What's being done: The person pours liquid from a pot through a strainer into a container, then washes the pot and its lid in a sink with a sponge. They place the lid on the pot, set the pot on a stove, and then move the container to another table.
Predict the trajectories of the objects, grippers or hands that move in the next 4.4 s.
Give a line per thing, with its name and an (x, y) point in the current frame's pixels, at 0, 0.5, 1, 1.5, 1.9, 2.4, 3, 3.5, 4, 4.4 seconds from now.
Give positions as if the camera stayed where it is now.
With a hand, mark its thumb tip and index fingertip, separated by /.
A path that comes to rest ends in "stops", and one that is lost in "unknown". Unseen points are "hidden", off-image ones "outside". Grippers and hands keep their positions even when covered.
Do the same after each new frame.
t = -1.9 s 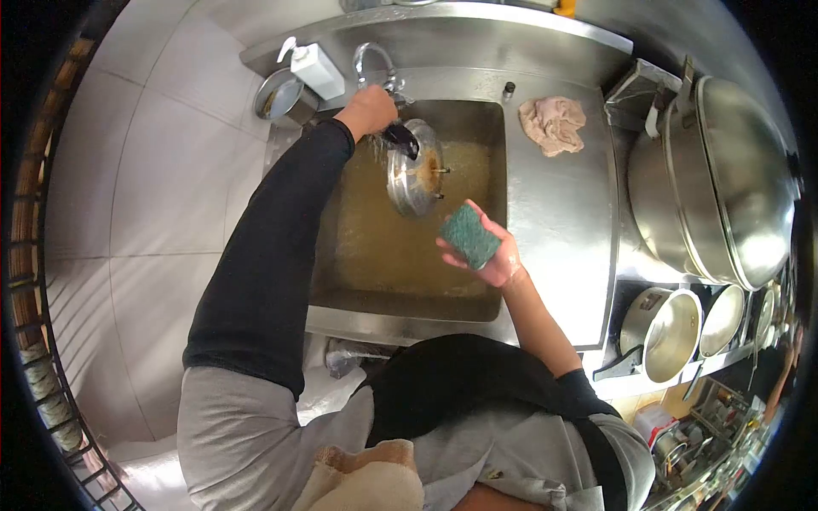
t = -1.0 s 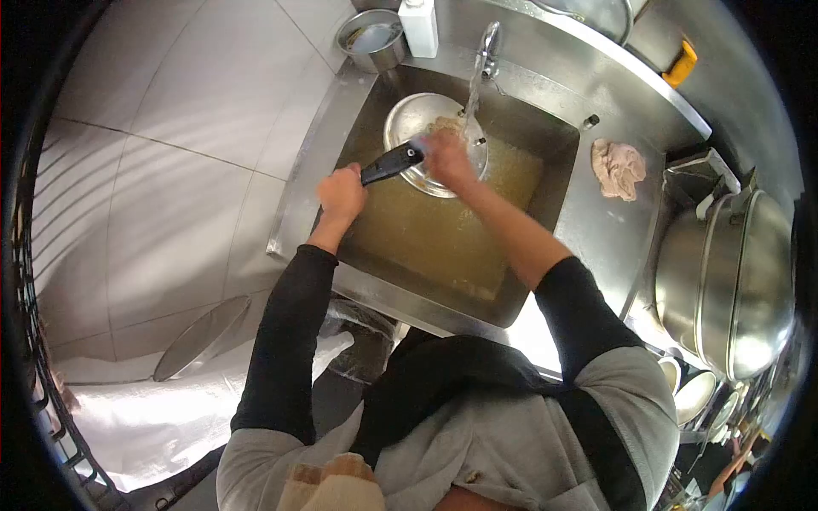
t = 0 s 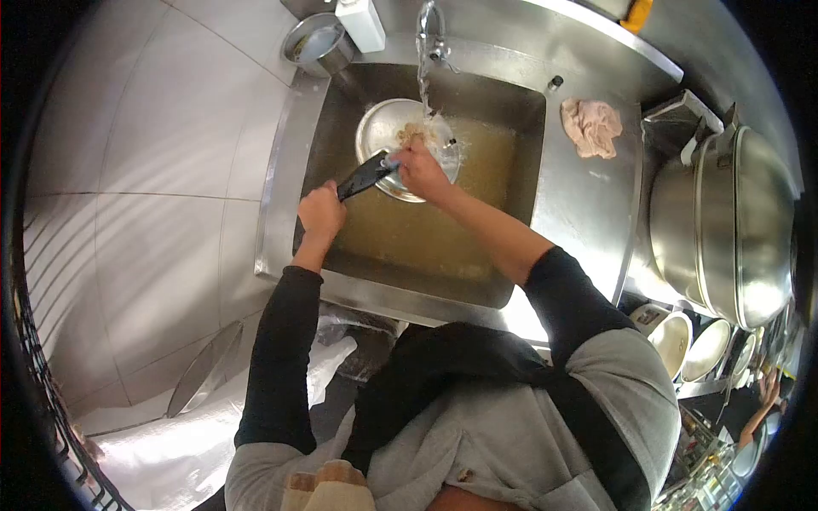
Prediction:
steel pressure cooker lid with black handle: (405, 148) (398, 154) (371, 132) (372, 133) (379, 119) (386, 125) (383, 131) (415, 140) (376, 139) (371, 138)
blue and green sponge: (394, 160) (404, 134) (387, 127) (414, 124) (400, 94) (379, 118) (457, 172) (416, 85) (436, 87) (437, 123)
left hand: (333, 195)/(332, 192) (324, 196)/(323, 192) (311, 192)/(311, 189) (308, 198)/(307, 192) (303, 178)/(302, 172) (324, 178)/(323, 172) (327, 189)/(322, 183) (321, 153)/(325, 148) (316, 231)/(311, 227) (324, 202)/(326, 200)
right hand: (412, 158)/(400, 149) (399, 139)/(392, 133) (387, 144)/(383, 125) (411, 134)/(403, 122) (396, 88)/(401, 83) (390, 124)/(385, 115) (449, 161)/(447, 158) (395, 86)/(394, 79) (422, 86)/(430, 80) (426, 99)/(408, 108)

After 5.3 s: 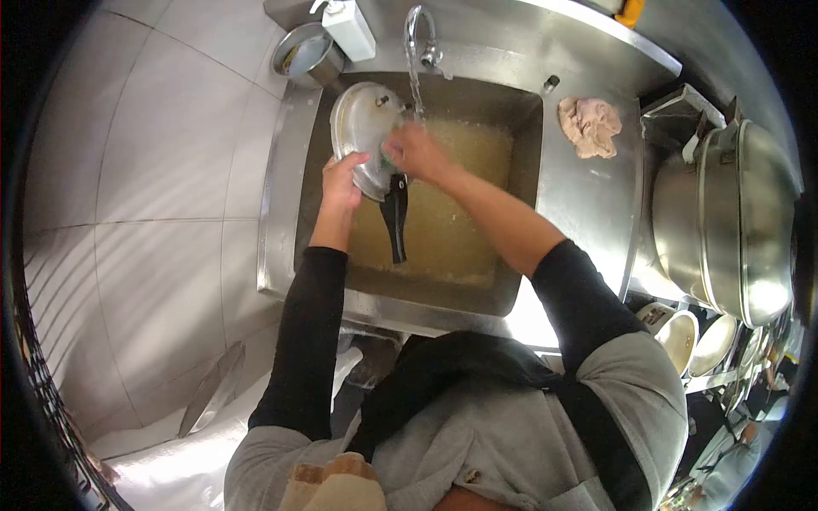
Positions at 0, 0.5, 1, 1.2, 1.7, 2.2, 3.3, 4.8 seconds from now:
steel pressure cooker lid with black handle: (368, 138) (361, 145) (355, 143) (356, 147) (354, 147) (366, 148) (389, 166) (396, 163)
blue and green sponge: (389, 149) (391, 129) (386, 156) (388, 155) (414, 148) (439, 165) (387, 104) hidden
left hand: (367, 152)/(362, 140) (309, 148)/(328, 141) (312, 155)/(331, 143) (320, 156)/(338, 145) (307, 159)/(327, 146) (316, 152)/(335, 142) (352, 158)/(362, 157) (336, 153)/(353, 158)
right hand: (394, 133)/(398, 132) (390, 120)/(392, 110) (383, 139)/(393, 135) (377, 142)/(390, 143) (399, 129)/(409, 131) (415, 151)/(414, 135) (379, 112)/(372, 107) (398, 102)/(396, 98)

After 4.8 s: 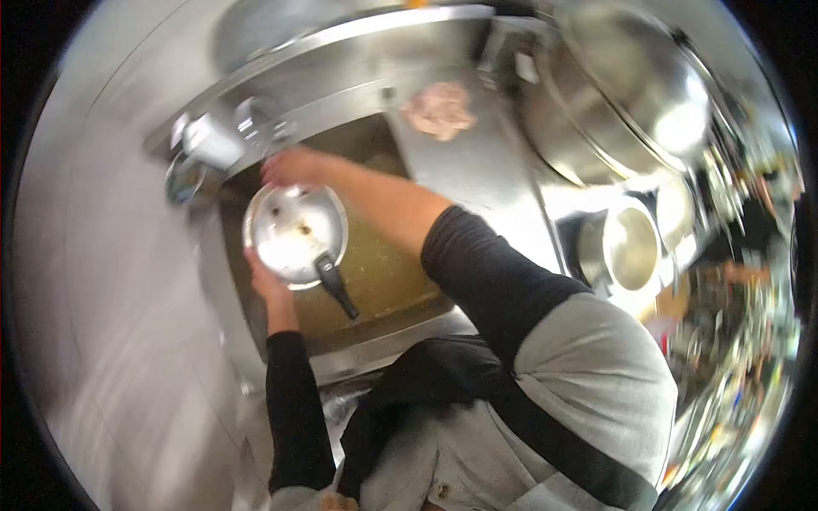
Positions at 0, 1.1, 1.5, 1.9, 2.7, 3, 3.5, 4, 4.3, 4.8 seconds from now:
steel pressure cooker lid with black handle: (297, 233) (468, 152) hidden hidden (680, 283) (643, 256) (639, 247) stops
steel pressure cooker pot with black handle: (621, 248) (621, 248) (625, 251) (631, 256) (644, 266) (617, 274) (615, 276) (616, 282) (616, 282) (602, 268)
left hand: (245, 248)/(262, 247) (549, 186)/(524, 153) (704, 251)/(691, 219) unknown
right hand: (271, 183)/(268, 180) (612, 310)/(619, 319) (602, 315)/(615, 314) unknown

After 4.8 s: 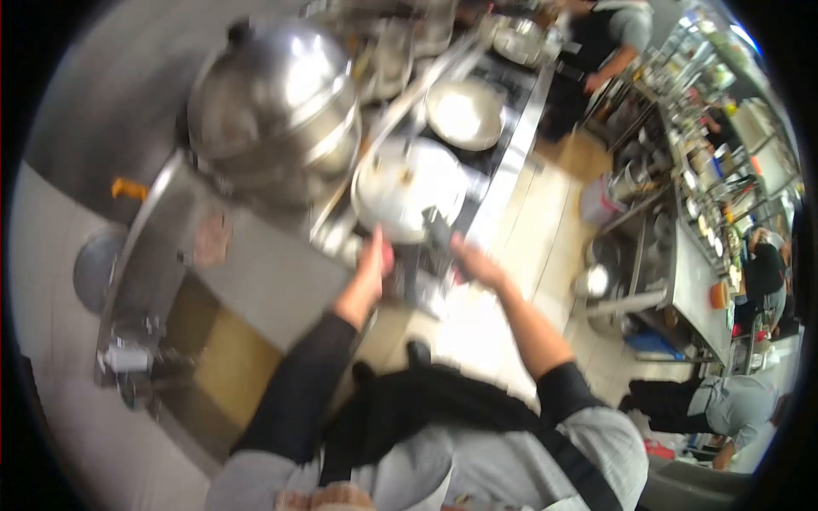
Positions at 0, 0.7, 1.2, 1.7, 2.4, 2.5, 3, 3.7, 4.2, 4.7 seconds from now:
steel pressure cooker lid with black handle: (409, 189) (411, 189) (413, 189) (413, 189) (413, 189) (413, 189) (413, 189) (404, 188) (391, 193) (494, 222)
steel pressure cooker pot with black handle: (404, 233) (399, 219) (406, 228) (406, 228) (406, 228) (406, 228) (406, 228) (429, 221) (432, 206) (536, 225)
small black pressure valve weight: (180, 258) (180, 258) (180, 258) (184, 257) (357, 195) (406, 176) (421, 170) (417, 175) (413, 172) (552, 194)
left hand: (377, 225)/(387, 236) (374, 253)/(381, 252) (142, 333)/(147, 329) (187, 255)/(183, 247) (361, 197)/(361, 187) (404, 180)/(403, 171) (429, 176)/(429, 171) (444, 264)/(431, 264) (445, 259)/(441, 263) (563, 288)/(564, 291)
right hand: (455, 233)/(448, 250) (421, 261)/(416, 271) (491, 309)/(489, 314) (475, 370)/(478, 373) (494, 314)/(494, 318) (495, 304)/(495, 308) (546, 340)/(544, 350) (586, 336)/(584, 345) (615, 259)/(613, 262) (627, 237)/(626, 240)

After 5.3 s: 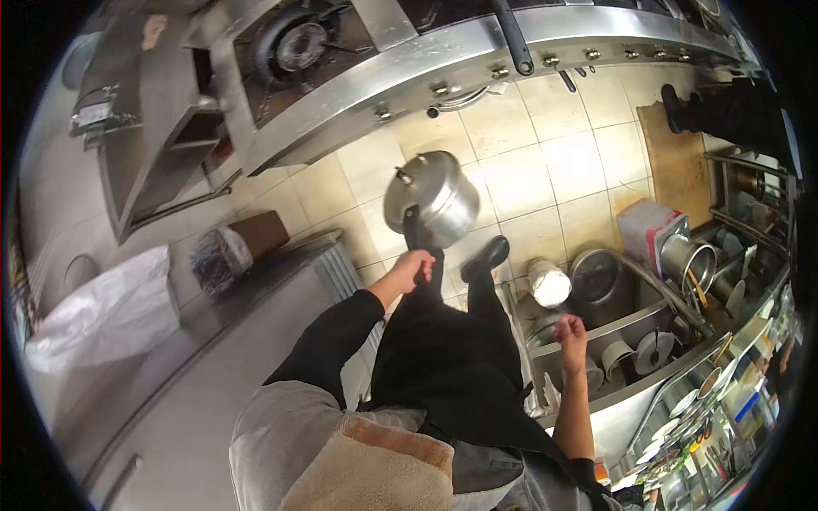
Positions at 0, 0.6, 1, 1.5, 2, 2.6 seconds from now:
steel pressure cooker pot with black handle: (450, 210) (381, 137) (381, 142) hidden hidden hidden
left hand: (430, 253)/(426, 257) (394, 129)/(392, 133) (373, 208)/(368, 200) (483, 275)/(482, 256) (585, 267)/(580, 256) unknown
right hand: (563, 315)/(561, 317) (523, 305)/(523, 306) (517, 295)/(518, 298) (530, 366)/(531, 363) (468, 388)/(459, 386) (450, 379)/(444, 376)

